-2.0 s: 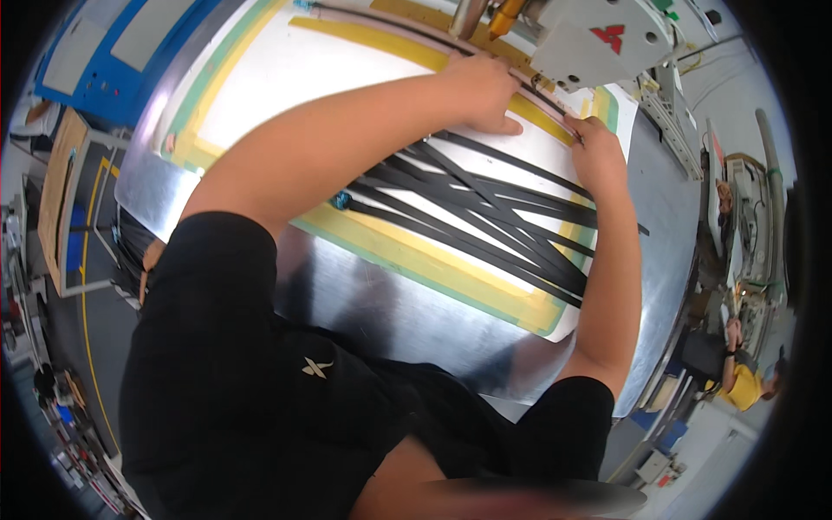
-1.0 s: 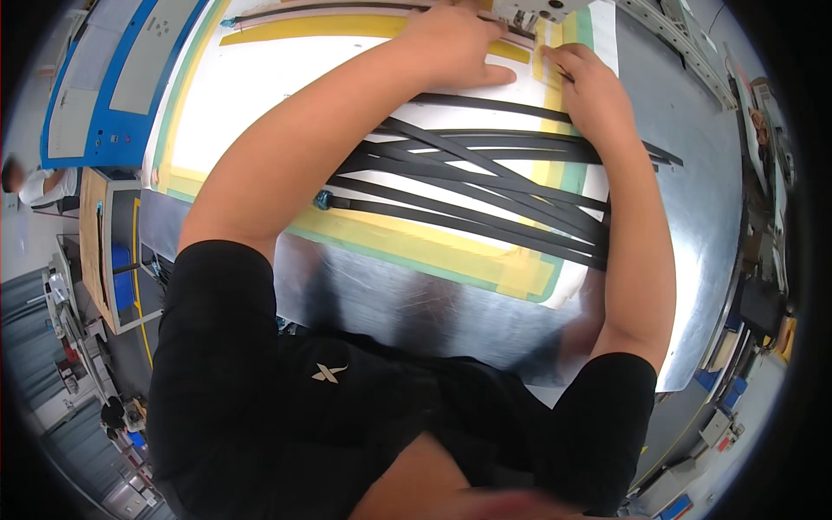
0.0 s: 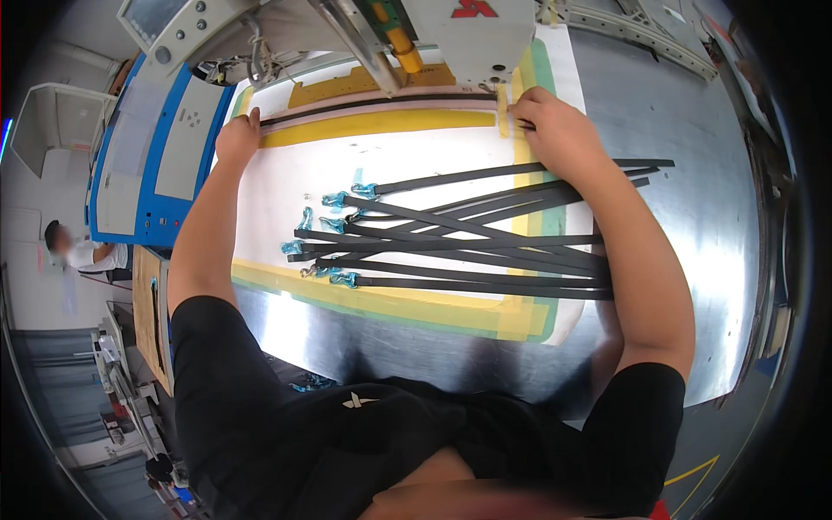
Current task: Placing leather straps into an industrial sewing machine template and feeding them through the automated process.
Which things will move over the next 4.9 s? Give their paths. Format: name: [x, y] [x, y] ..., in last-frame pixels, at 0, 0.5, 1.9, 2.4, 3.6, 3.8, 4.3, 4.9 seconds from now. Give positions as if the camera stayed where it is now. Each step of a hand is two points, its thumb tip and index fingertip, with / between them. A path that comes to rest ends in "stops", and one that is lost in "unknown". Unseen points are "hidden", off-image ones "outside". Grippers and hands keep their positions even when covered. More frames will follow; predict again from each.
black leather strap with blue clasp: [370, 101] [341, 177] [554, 73] hidden hidden hidden hidden hidden
black leather strap with blue clasp: [507, 170] [507, 170] [507, 170] [512, 159] [515, 127] [473, 117] [499, 156] [600, 147]
bunch of black straps with blue clasps: [468, 240] [468, 240] [468, 240] [468, 240] [468, 240] [468, 240] [524, 255] [516, 250]
small black thread snips: [526, 126] [548, 127] hidden hidden hidden [649, 335] [593, 254] [497, 156]
left hand: [259, 111]/[248, 127] [214, 242]/[219, 262] [319, 171]/[304, 149] [383, 183]/[375, 172] [348, 145]/[351, 133] [338, 141]/[336, 129] [368, 147]/[388, 148] [435, 151]/[439, 143]
right hand: [534, 124]/[515, 111] [552, 141]/[543, 116] unknown

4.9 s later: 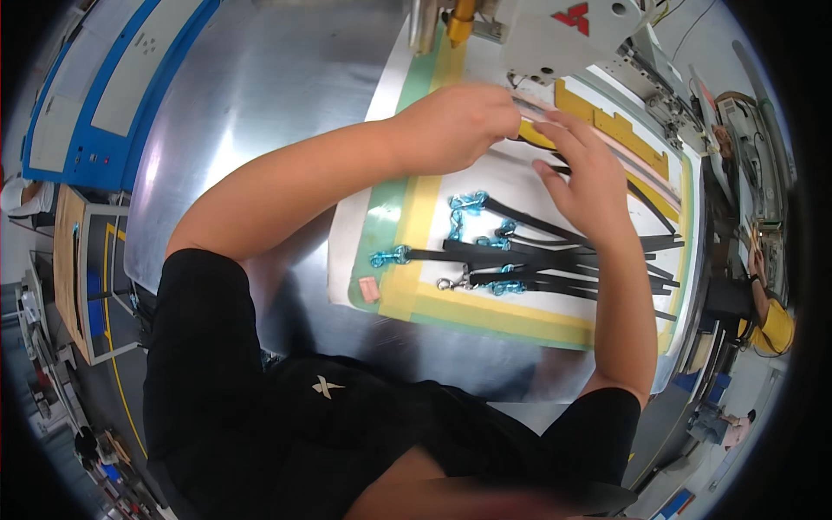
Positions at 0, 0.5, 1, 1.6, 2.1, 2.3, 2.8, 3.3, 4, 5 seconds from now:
black leather strap with blue clasp: [629, 186] [621, 163] [613, 142] [609, 140] [542, 114] [526, 113] [567, 123] [590, 137] [601, 149] [609, 146]
small black thread snips: [560, 168] [553, 130] [557, 129] [550, 131] [571, 123] hidden hidden hidden hidden [537, 141]
left hand: [493, 137]/[504, 133] [511, 142]/[508, 98] [487, 116]/[500, 98] [477, 109]/[504, 99] [479, 114]/[502, 106] [484, 115]/[505, 107] [477, 108]/[497, 96] [477, 108]/[498, 90] [506, 121]/[519, 100] [494, 136]/[498, 98]
right hand: [540, 157]/[552, 130] [539, 131]/[539, 121] [558, 130]/[535, 112] [554, 127]/[526, 108] [564, 120]/[555, 112] [522, 100]/[535, 89] [612, 148]/[639, 144] [677, 204]/[698, 208] [676, 205]/[680, 204] [541, 136]/[533, 123]

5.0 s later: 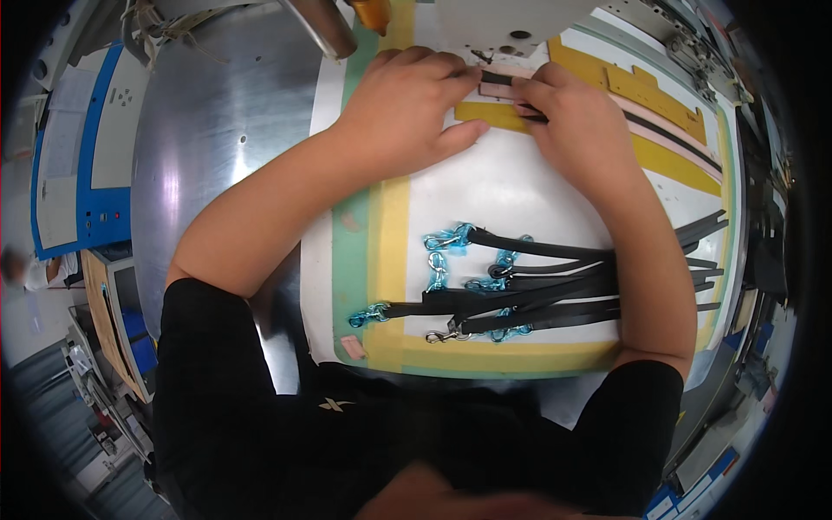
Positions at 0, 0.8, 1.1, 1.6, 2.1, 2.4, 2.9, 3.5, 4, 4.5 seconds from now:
black leather strap with blue clasp: [632, 118] [638, 121] [638, 120] [637, 121] [632, 118] [648, 127] [649, 126] [596, 91] [576, 84] [575, 77]
small black thread snips: [534, 118] [538, 114] [538, 114] [538, 117] [529, 115] [549, 109] [562, 105] [606, 112] [594, 110] [627, 111]
left hand: [475, 127]/[471, 73] [478, 127]/[471, 75] [477, 126]/[470, 72] [478, 129]/[471, 75] [490, 126]/[476, 81] [489, 117]/[476, 73] [490, 115]/[482, 76] [513, 114]/[494, 80] [533, 119]/[510, 77] [555, 122]/[530, 71]
right hand: [539, 112]/[525, 95] [539, 109]/[525, 92] [535, 108]/[525, 91] [535, 110]/[524, 91] [540, 106]/[530, 90] [557, 108]/[536, 84] [567, 110]/[550, 84] [612, 119]/[595, 93] [602, 116]/[582, 87] [623, 112]/[613, 90]

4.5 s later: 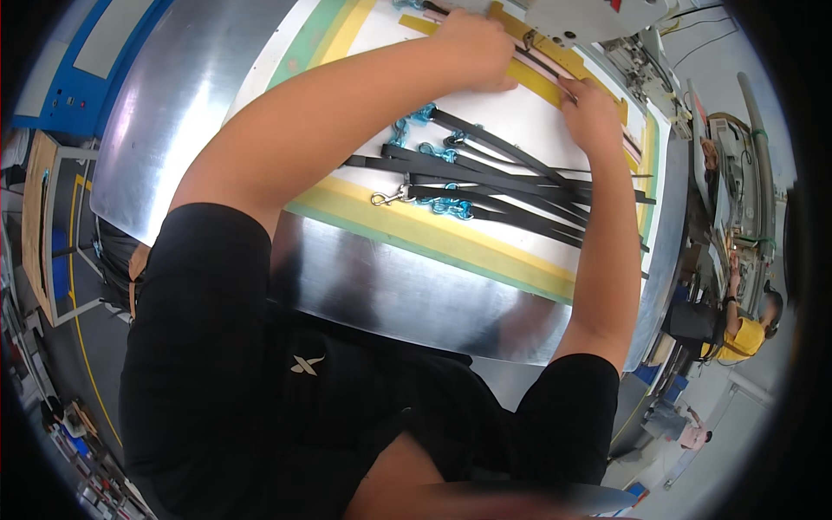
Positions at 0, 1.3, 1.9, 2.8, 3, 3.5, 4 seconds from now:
black leather strap with blue clasp: [533, 61] [547, 68] [551, 71] [507, 42] [509, 46] [523, 55] [529, 54]
small black thread snips: [569, 97] [585, 106] [593, 113] [595, 115] [607, 125] [613, 133] [616, 137]
left hand: [510, 83]/[501, 48] [542, 108]/[526, 68] [543, 116]/[534, 76] [563, 129]/[551, 89] [570, 128]/[560, 89] [579, 141]/[572, 100] [593, 144]/[591, 105]
right hand: [566, 96]/[562, 82] [587, 108]/[578, 92] [598, 118]/[585, 98] [598, 116]/[587, 99] [610, 128]/[599, 111] [612, 133]/[604, 117] [614, 138]/[606, 119]

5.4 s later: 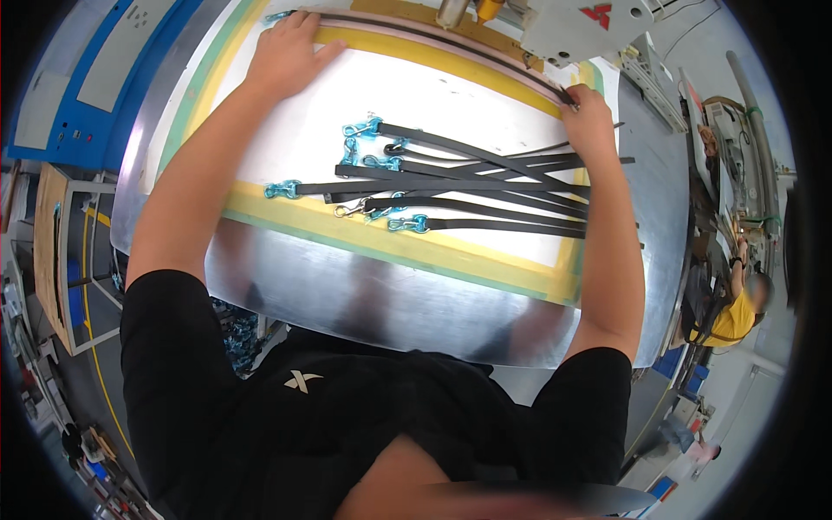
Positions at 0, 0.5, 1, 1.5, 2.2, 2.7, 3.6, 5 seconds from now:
black leather strap with blue clasp: [442, 38] [433, 37] [466, 45] [491, 60] [516, 70] [511, 67] [501, 62] [507, 68]
bunch of black straps with blue clasps: [474, 185] [474, 185] [526, 206] [475, 170] [456, 152] stops
small black thread snips: [568, 99] [567, 112] hidden hidden [468, 55] [460, 63] [446, 67] [443, 64]
left hand: [338, 42]/[312, 13] [336, 40]/[312, 17] [370, 55]/[350, 22] [387, 67]/[399, 37] [413, 80]/[420, 41] [384, 54]/[396, 36] [395, 56]/[396, 36] [408, 68]/[404, 42]
right hand: [566, 106]/[569, 91] [560, 110]/[559, 94] [530, 248]/[549, 183] [477, 194]/[495, 150] [450, 51]/[458, 48] [448, 54]/[453, 48] [437, 63]/[435, 53] [436, 61]/[433, 50]

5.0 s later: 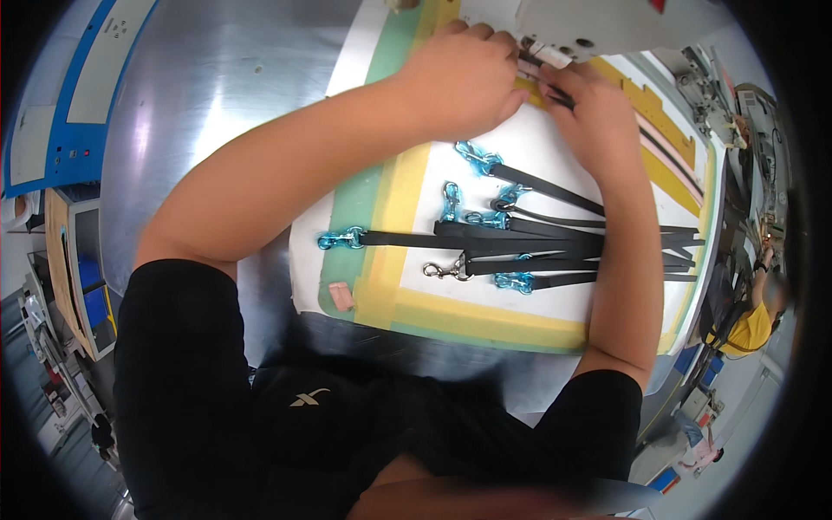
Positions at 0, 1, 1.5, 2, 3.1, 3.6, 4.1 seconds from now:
black leather strap with blue clasp: [643, 134] [593, 89] [588, 85] [587, 83] [591, 81] [588, 77] [535, 45]
small black thread snips: [559, 97] [594, 103] [601, 106] [612, 113] [618, 115] [633, 125] [649, 140]
left hand: [515, 97]/[505, 53] [506, 87]/[505, 54] [532, 103]/[521, 61] [545, 108]/[530, 62] [576, 118]/[566, 72] [600, 137]/[590, 86] [607, 150]/[598, 94]
right hand: [552, 92]/[545, 73] [604, 110]/[584, 87] [609, 112]/[592, 91] [622, 122]/[601, 95] [629, 127]/[608, 97] [643, 136]/[623, 106] [657, 150]/[638, 120]

